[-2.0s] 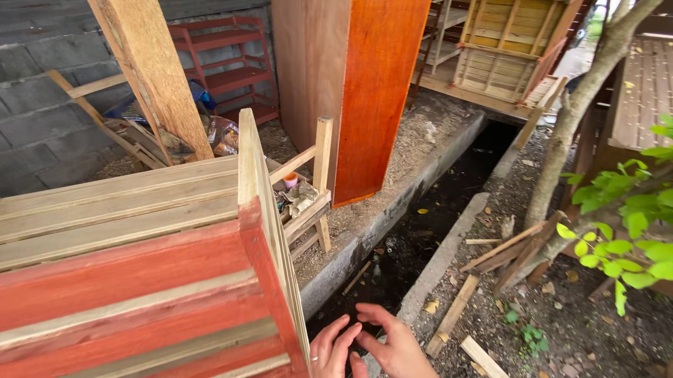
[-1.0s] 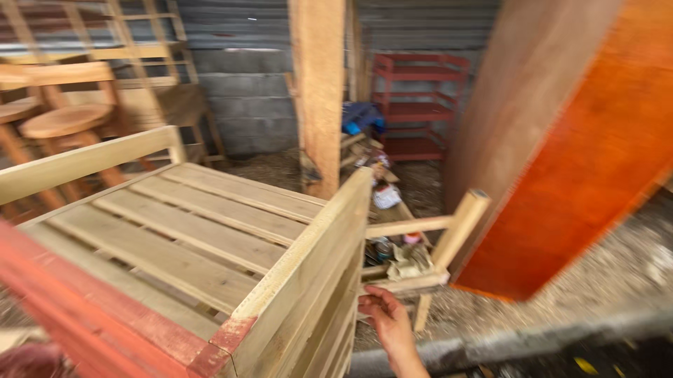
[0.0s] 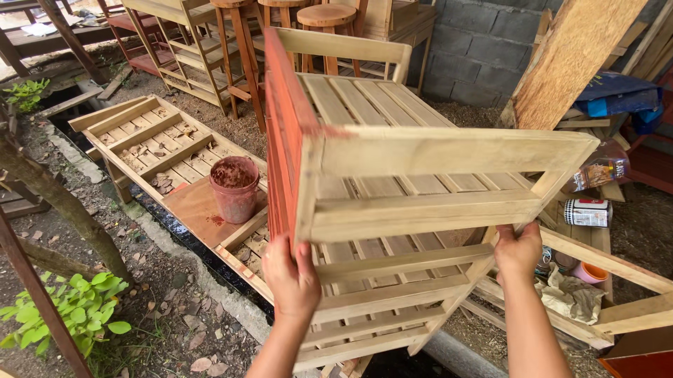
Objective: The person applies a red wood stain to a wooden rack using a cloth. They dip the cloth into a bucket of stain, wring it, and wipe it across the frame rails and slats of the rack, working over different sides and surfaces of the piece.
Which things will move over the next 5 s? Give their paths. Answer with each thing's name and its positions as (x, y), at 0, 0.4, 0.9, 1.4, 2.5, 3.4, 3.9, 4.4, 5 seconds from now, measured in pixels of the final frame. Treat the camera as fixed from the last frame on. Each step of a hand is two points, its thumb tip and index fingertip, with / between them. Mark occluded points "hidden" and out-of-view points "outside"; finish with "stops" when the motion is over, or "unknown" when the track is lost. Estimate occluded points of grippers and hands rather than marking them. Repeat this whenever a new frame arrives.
slatted wooden rack, partly stained red: (389, 215) (378, 216) (372, 229) (371, 236) (417, 318) stops
pink plastic stain bucket: (236, 189) (236, 189) (236, 189) (236, 189) (236, 189) (236, 189) (248, 200) (252, 221) (246, 239)
left hand: (303, 244)/(293, 240) (261, 248)/(264, 245) (253, 275)/(258, 269) (276, 254)/(274, 245) (212, 298)/(208, 286) (239, 244)/(245, 247) (267, 229)/(247, 209) (268, 243)/(246, 240) (261, 264)/(251, 258)
right hand: (500, 220)/(512, 214) (497, 254)/(504, 251) (507, 280)/(519, 274) (432, 332)/(453, 311) (220, 294)/(220, 288) (269, 240)/(273, 235) (303, 253)/(307, 248) (285, 290)/(291, 286) (281, 291)/(287, 285)

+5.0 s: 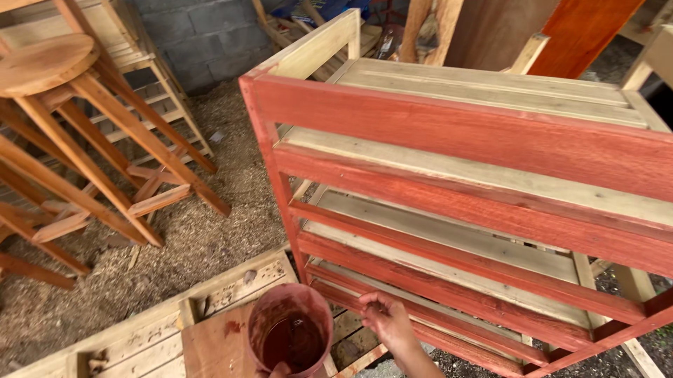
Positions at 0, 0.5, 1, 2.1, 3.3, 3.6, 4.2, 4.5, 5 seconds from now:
pink plastic stain bucket: (290, 332) (342, 337) (348, 334) (339, 334) stops
red-stained cloth: hidden hidden hidden hidden hidden hidden (347, 333) (346, 322) (344, 306)
left hand: (305, 336)/(277, 354) (348, 344)/(324, 348) (342, 348)/(319, 346) (317, 346)/(312, 325) (318, 354)/(316, 336) (318, 352)/(314, 331) (316, 350)/(330, 321) (337, 340)/(332, 309) (358, 349)/(345, 323)
right hand: (366, 310)/(359, 305) (387, 314)/(380, 310) (378, 322)/(371, 319) (330, 361)/(334, 359) (336, 361)/(324, 349) (329, 370)/(323, 360) (345, 328)/(350, 320) (346, 307)/(348, 301) (346, 276)/(352, 270)

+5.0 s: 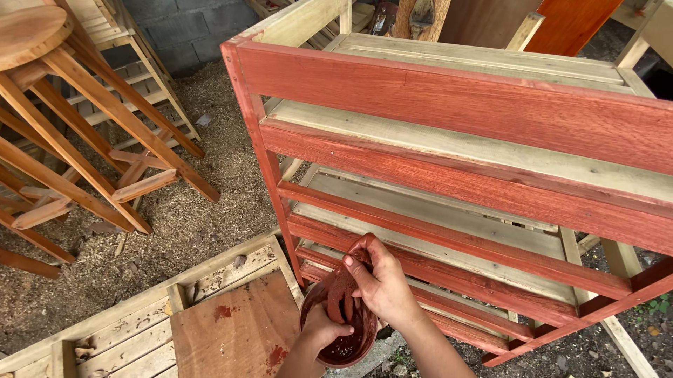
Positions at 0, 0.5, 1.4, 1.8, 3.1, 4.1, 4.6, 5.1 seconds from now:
red-stained cloth: (343, 289) (339, 303) (335, 308) (338, 310) (339, 328) (336, 316) (336, 318) (333, 322)
left hand: (356, 330)/(342, 306) (340, 324)/(329, 305) (332, 293)/(314, 297) (312, 291)/(330, 296) (324, 308)/(327, 320) (313, 305)/(332, 313) (313, 302)/(327, 320) (309, 302)/(324, 301)
right hand: (346, 259)/(351, 253) (348, 290)/(346, 289) (347, 333)/(348, 286) (345, 337)/(350, 290) (330, 307)/(336, 317) (317, 308)/(342, 307) (330, 309)/(345, 298) (325, 300)/(331, 298)

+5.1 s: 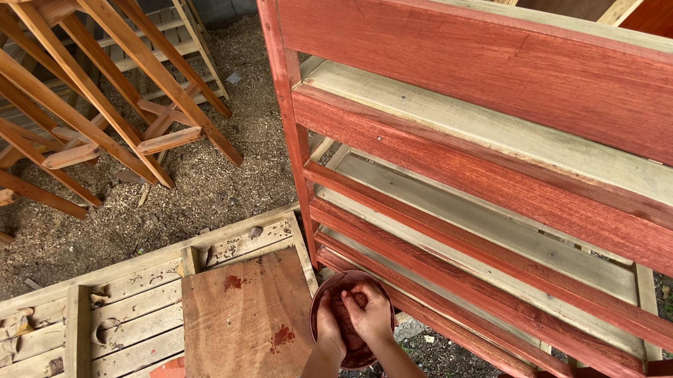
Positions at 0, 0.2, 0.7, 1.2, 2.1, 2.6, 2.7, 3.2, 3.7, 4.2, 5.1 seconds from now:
red-stained cloth: (348, 314) (348, 313) (353, 315) (351, 313) (347, 314) (352, 318) (351, 318) (349, 309) (344, 309) (348, 310) (352, 297)
left hand: (325, 289)/(340, 289) (324, 287)/(349, 296) (338, 283)/(345, 292) (334, 282)/(348, 288) (334, 296)/(359, 294) (344, 293)/(347, 290) (342, 291)/(344, 285) (335, 285)/(350, 288) (335, 292)/(358, 285) (339, 283)/(362, 286) (334, 282)/(350, 273)
right hand: (343, 291)/(349, 290) (340, 293)/(345, 290) (345, 301)/(360, 284) (339, 300)/(356, 290) (336, 305)/(344, 294) (336, 291)/(348, 289) (335, 291)/(347, 293) (341, 298)/(350, 294) (337, 302)/(344, 296) (345, 296)/(351, 288) (341, 295)/(352, 287)

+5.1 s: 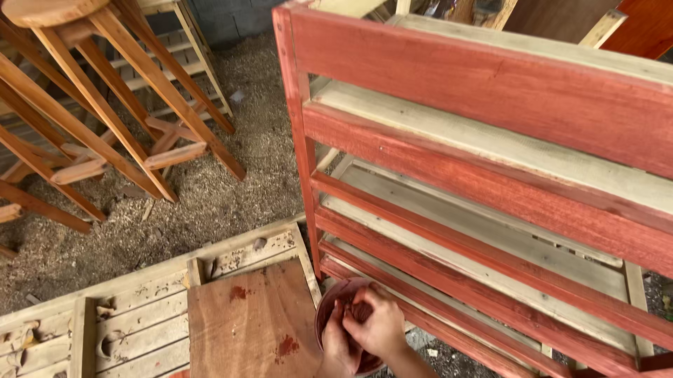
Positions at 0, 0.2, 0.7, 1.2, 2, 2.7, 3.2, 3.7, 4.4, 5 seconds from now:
red-stained cloth: (356, 314) (356, 318) (351, 319) (345, 327) (359, 325) (365, 312) (351, 329) (360, 319) (389, 318) (385, 329)
left hand: (338, 299)/(353, 289) (344, 296)/(364, 294) (342, 295)/(366, 295) (336, 294)/(366, 296) (352, 292)/(373, 290) (346, 296)/(371, 295) (360, 293)/(364, 299) (368, 284)/(381, 298) (369, 320)/(360, 320) (372, 332)/(368, 321)
right hand: (345, 312)/(356, 303) (347, 318)/(353, 303) (347, 324)/(346, 303) (340, 336)/(343, 318) (355, 333)/(350, 303) (360, 311)/(368, 307) (348, 334)/(348, 321) (351, 320)/(357, 312) (389, 324)/(395, 316) (399, 319)/(406, 316)

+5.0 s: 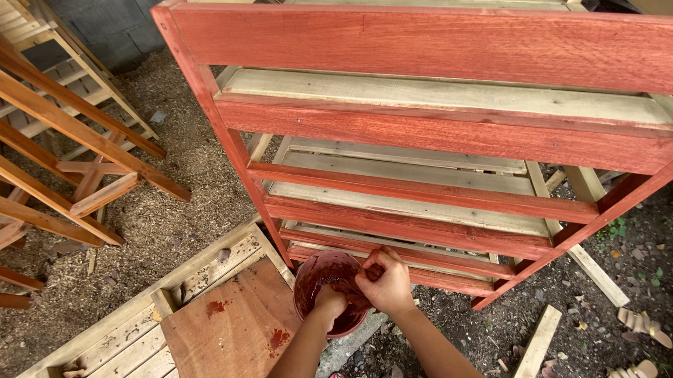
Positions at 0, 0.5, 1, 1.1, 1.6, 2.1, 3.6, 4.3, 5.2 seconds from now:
red-stained cloth: (355, 288) (349, 280) (368, 293) (373, 301) (386, 303) (450, 290) (476, 150) (487, 150) (488, 116)
left hand: (346, 296)/(341, 288) (318, 261)/(327, 257) (325, 290)/(330, 280) (330, 298)/(335, 289) (337, 306)/(341, 297) (409, 291)/(422, 294) (449, 142)/(443, 137) (472, 112)/(471, 114) (516, 114)/(459, 106)
right hand: (363, 274)/(368, 269) (368, 256)/(355, 261) (378, 267)/(362, 280) (382, 274)/(367, 288) (389, 276)/(374, 289) (467, 282)/(455, 259) (484, 147)/(467, 128) (488, 144)/(460, 141) (480, 76)/(466, 70)

